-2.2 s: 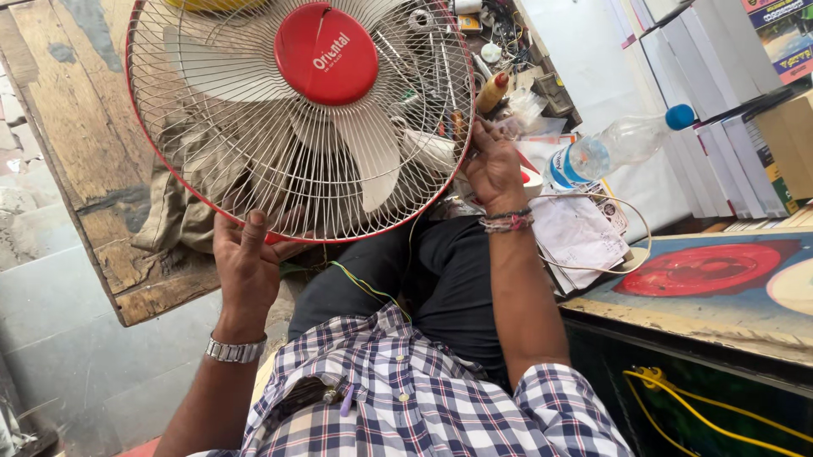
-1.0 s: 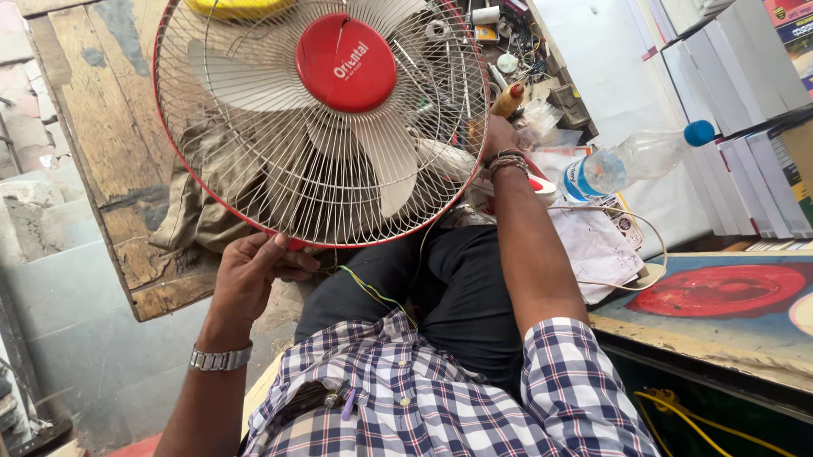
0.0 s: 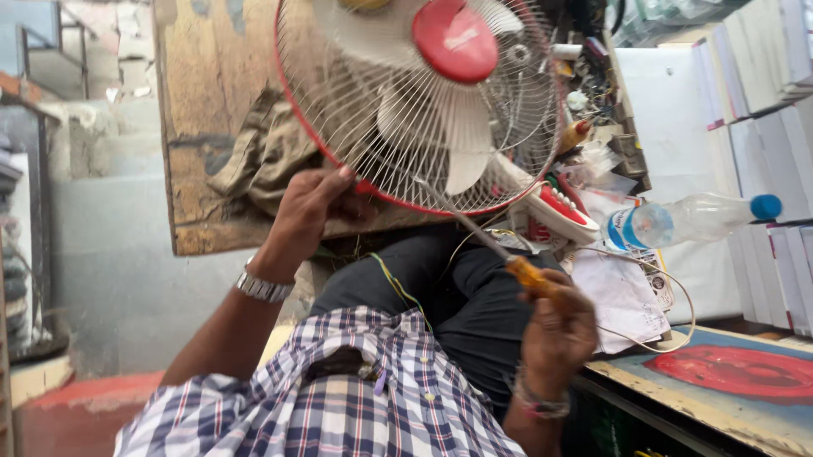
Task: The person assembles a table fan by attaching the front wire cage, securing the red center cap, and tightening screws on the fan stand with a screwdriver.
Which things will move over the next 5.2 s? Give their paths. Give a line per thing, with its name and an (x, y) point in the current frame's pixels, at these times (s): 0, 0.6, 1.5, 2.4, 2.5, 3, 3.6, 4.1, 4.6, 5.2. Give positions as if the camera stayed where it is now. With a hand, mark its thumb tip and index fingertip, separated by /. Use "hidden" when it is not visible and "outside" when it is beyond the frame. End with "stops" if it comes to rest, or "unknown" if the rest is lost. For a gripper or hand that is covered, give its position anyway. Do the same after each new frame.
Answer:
red and white table fan: (442, 76) (444, 78) (436, 84) (425, 97) stops
orange-handled screwdriver: (502, 254) (457, 256) (414, 265) (402, 291) (406, 289) (402, 285) (400, 286) (406, 285) (406, 279) (398, 284)
left hand: (345, 170)/(363, 189) (349, 160)/(372, 181) (338, 192)/(352, 207) (335, 219)/(343, 230) (333, 220)/(343, 229) (330, 216)/(339, 226) (325, 215)/(334, 222) (329, 219)/(338, 225) stops
right hand: (547, 302)/(562, 288) (501, 296)/(513, 282) (441, 290)/(441, 269) (419, 311)/(422, 294) (421, 313)/(424, 293) (418, 313)/(424, 292) (423, 307)/(427, 289) (427, 305)/(438, 286) (423, 307)/(437, 286) (417, 300)/(414, 292)

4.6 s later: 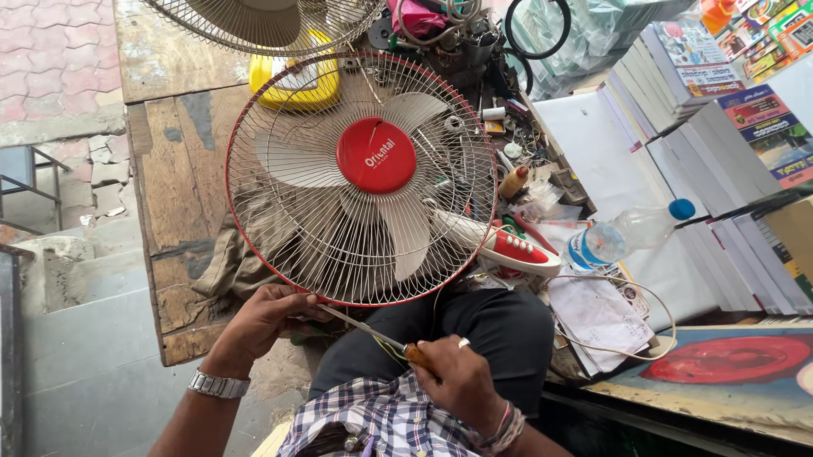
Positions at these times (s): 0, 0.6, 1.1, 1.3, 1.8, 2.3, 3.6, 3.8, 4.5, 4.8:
orange-handled screwdriver: (391, 341) (384, 350) (380, 352) (383, 349) (382, 346) (380, 345) (366, 350) (372, 347) (385, 347) (385, 339)
right hand: (415, 367)/(424, 343) (409, 361)/(405, 353) (406, 364)/(402, 354) (409, 373)/(413, 350) (414, 367)/(420, 346) (418, 357)/(411, 346) (412, 368)/(418, 345) (414, 358)/(406, 354) (418, 359)/(407, 351) (413, 364)/(419, 340)

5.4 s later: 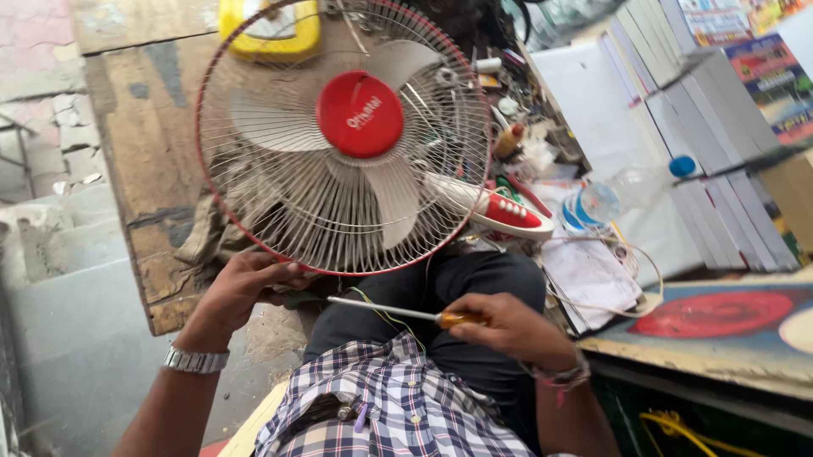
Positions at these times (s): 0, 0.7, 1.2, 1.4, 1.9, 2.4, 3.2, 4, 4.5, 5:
red and white table fan: (357, 136) (354, 136) (347, 142) (348, 143) (378, 154) (328, 150) (311, 152) (310, 152) (301, 170) (310, 166)
orange-handled screwdriver: (422, 315) (557, 187) (528, 184) (528, 184) (528, 184) (528, 184) (528, 184) (528, 184) (528, 184) (556, 190)
left hand: (291, 267)/(301, 268) (284, 257)/(294, 261) (257, 248)/(267, 243) (225, 219)/(242, 221) (268, 204)/(302, 185) (264, 187)/(305, 167) (332, 246)/(360, 254) (390, 158)/(386, 169) (357, 202)/(363, 193) (416, 300)/(406, 267)
right hand: (456, 329)/(446, 317) (554, 209)/(560, 197) (495, 166)/(471, 163) (475, 171)/(457, 158) (389, 238)/(460, 144) (377, 244)/(343, 218) (499, 221)/(496, 225) (409, 307)/(427, 298) (531, 203)/(542, 188) (546, 209)/(551, 196)

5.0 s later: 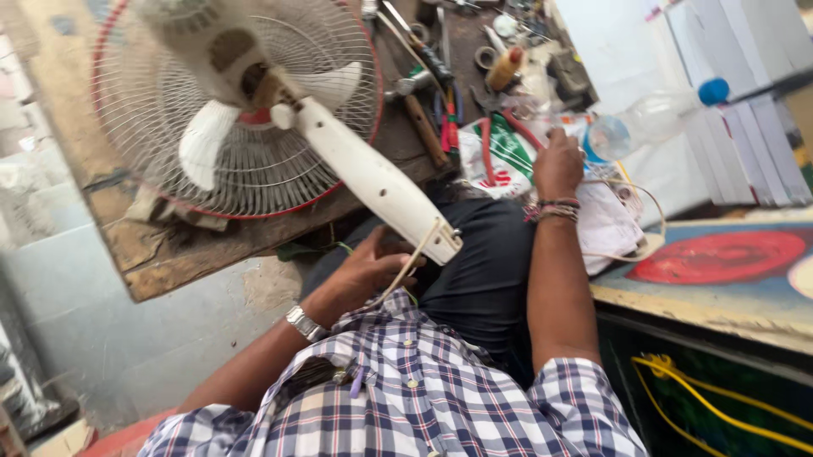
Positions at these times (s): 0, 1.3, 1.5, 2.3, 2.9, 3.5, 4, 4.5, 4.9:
orange-handled screwdriver: (556, 124) (224, 116) (241, 105) (250, 49) hidden (124, 16) (248, 86) (224, 81) (200, 61)
left hand: (405, 252)/(395, 216) (348, 152)/(345, 131) (350, 156)/(350, 135) (343, 141)/(338, 124) (349, 149)/(353, 140) (347, 147)/(347, 136) (339, 138)/(338, 127) stops
right hand: (545, 145)/(551, 130) (427, 76)/(446, 28) (404, 67)/(417, 16) outside outside/(361, 47) (284, 28)/(295, 53) (361, 53)/(375, 2) (329, 34)/(363, 35) (322, 29)/(348, 27)

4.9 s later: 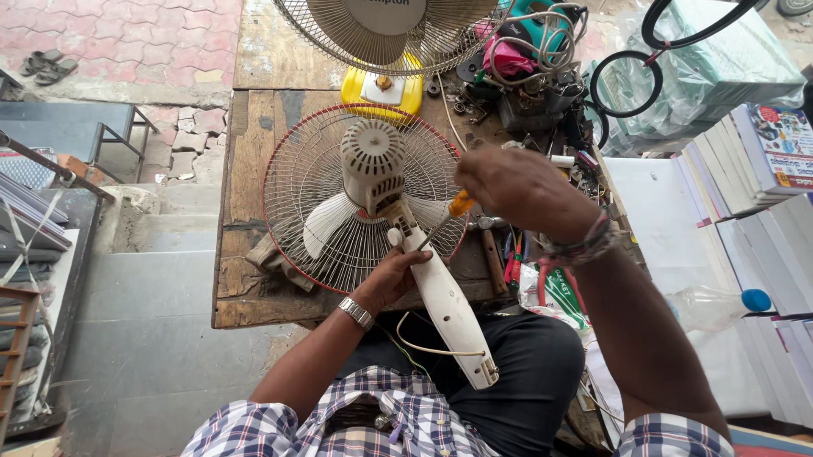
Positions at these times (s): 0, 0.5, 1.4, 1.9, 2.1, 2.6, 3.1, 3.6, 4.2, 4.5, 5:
orange-handled screwdriver: (455, 209) (457, 209) (459, 211) (455, 215) (464, 210) (458, 215) (493, 204) (491, 211) (490, 219) (483, 227) (484, 219)
right hand: (457, 182)/(472, 184) (441, 209)/(441, 189) (471, 186)/(497, 189) (452, 204)/(445, 181) (464, 195)/(494, 166) (458, 190)/(464, 184) (500, 181)/(540, 148) (496, 192)/(527, 157) (549, 177)/(535, 181) (538, 186)/(513, 207) (542, 165)/(523, 187)

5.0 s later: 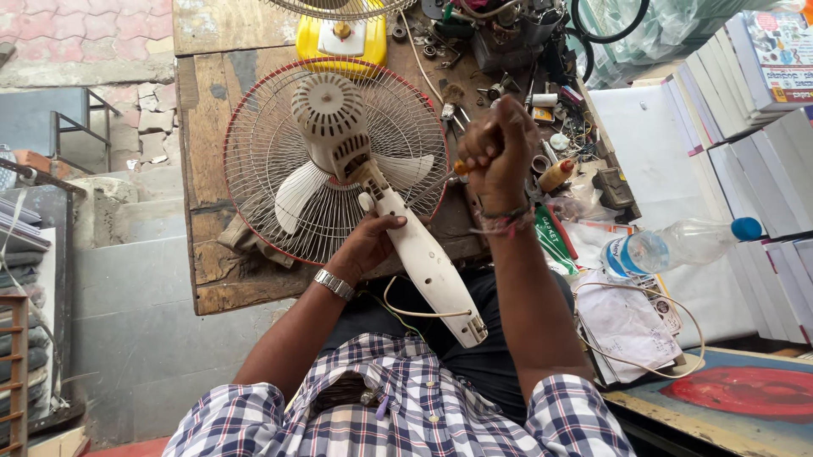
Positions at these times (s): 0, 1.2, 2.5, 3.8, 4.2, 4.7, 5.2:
orange-handled screwdriver: (456, 170) (457, 157) (446, 157) (471, 260) (489, 255) (490, 252) (485, 258)
right hand: (512, 104)/(495, 131) (516, 87)/(485, 98) (459, 151)/(443, 130) (482, 248)/(497, 213) (506, 245)/(527, 209) (506, 246)/(530, 212) (500, 251)/(520, 217)

